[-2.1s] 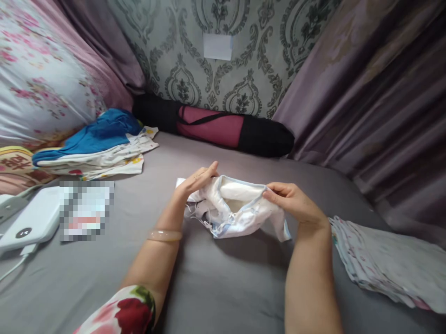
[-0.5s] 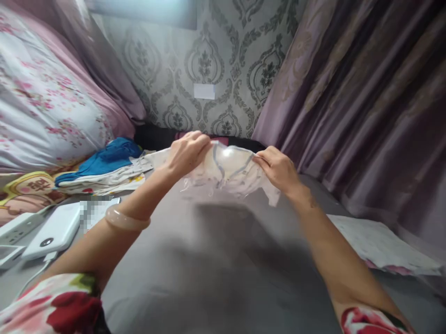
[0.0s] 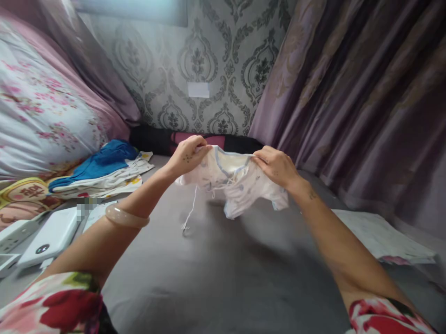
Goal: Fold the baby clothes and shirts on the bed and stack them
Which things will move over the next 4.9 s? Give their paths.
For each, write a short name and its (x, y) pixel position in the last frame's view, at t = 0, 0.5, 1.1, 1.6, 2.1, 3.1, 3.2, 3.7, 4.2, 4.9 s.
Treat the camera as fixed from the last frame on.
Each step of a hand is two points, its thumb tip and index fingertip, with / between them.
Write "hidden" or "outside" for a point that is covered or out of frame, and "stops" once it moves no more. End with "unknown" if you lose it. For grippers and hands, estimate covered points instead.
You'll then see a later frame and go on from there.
white baby shirt with blue trim: (232, 181) (232, 174) (231, 180) (231, 178) (223, 269) (219, 219) (220, 215) (219, 216) (222, 212) (218, 212)
left hand: (208, 146)/(204, 150) (203, 136)/(204, 137) (210, 142)/(206, 145) (198, 146)/(199, 141) unknown
right hand: (253, 155)/(252, 159) (267, 147)/(262, 145) (260, 148)/(261, 153) (267, 158)/(265, 158) (264, 202)/(261, 203) (236, 191)/(239, 192) (236, 189)/(239, 190) (232, 186)/(233, 187) (252, 181)/(255, 196) (272, 193)/(272, 195)

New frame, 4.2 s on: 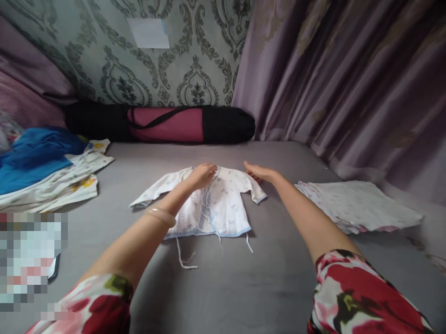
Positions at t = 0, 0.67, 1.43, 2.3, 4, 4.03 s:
left hand: (212, 171)/(216, 170) (234, 182)/(234, 175) (233, 184)/(232, 174) (153, 178)/(154, 178) (137, 178)/(133, 173) (137, 179)/(133, 174)
right hand: (240, 160)/(245, 177) (264, 171)/(264, 172) (232, 178)/(229, 171) (212, 173)/(212, 175) (174, 182)/(181, 172) (174, 182)/(181, 171)

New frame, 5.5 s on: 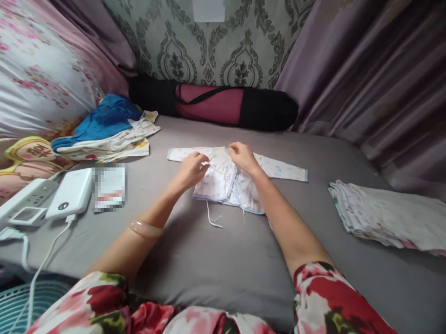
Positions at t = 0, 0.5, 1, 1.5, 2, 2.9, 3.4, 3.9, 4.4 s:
right hand: (228, 152)/(224, 149) (234, 194)/(237, 189) (241, 193)/(238, 193) (241, 181)/(235, 176) (238, 180)/(232, 174) (247, 184)/(244, 184) (271, 201)/(268, 203) (272, 201)/(268, 201) (268, 212)/(266, 201)

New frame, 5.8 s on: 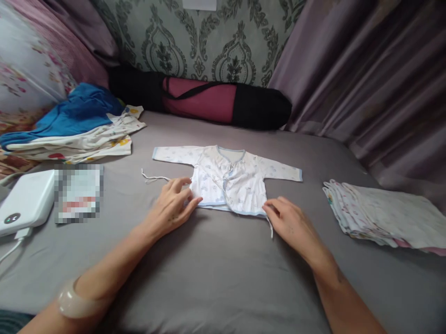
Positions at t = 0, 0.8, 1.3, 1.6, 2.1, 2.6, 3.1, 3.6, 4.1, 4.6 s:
left hand: (200, 201)/(194, 202) (216, 180)/(215, 186) (208, 167)/(212, 167) (214, 173)/(216, 163) (225, 178)/(222, 170) (226, 184)/(223, 184) (233, 178)/(229, 176) (224, 175)/(224, 171) (223, 183)/(224, 172) (223, 188)/(231, 177)
right hand: (265, 209)/(261, 206) (246, 186)/(242, 186) (226, 165)/(228, 165) (230, 160)/(229, 161) (238, 157)/(232, 160) (243, 163)/(237, 162) (239, 162)/(235, 157) (237, 162)/(232, 156) (235, 160)/(230, 160) (217, 149)/(219, 154)

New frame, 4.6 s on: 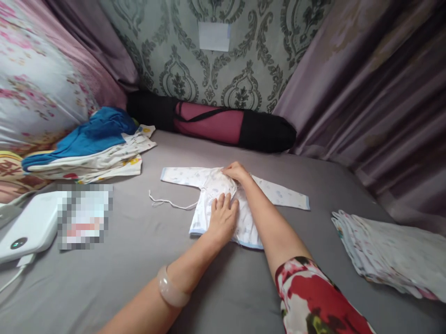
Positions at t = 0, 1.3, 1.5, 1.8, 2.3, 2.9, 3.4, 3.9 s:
left hand: (228, 214)/(236, 202) (225, 213)/(229, 205) (224, 214)/(227, 205) (219, 214)/(225, 203) (220, 207)/(229, 200) (241, 221)/(237, 202) (262, 241)/(268, 232) (277, 274)/(280, 246)
right hand: (222, 171)/(225, 176) (239, 182)/(247, 174) (242, 184)/(247, 175) (237, 206)/(244, 193) (196, 291)/(193, 266) (252, 242)/(259, 221) (277, 207)/(272, 203) (278, 203)/(273, 205)

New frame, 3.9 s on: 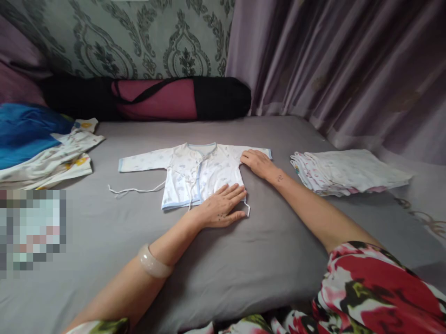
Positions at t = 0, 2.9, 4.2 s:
left hand: (246, 213)/(249, 193) (177, 183)/(173, 181) (166, 198)/(162, 195)
right hand: (244, 160)/(241, 164) (227, 172)/(227, 169) (196, 185)/(195, 172)

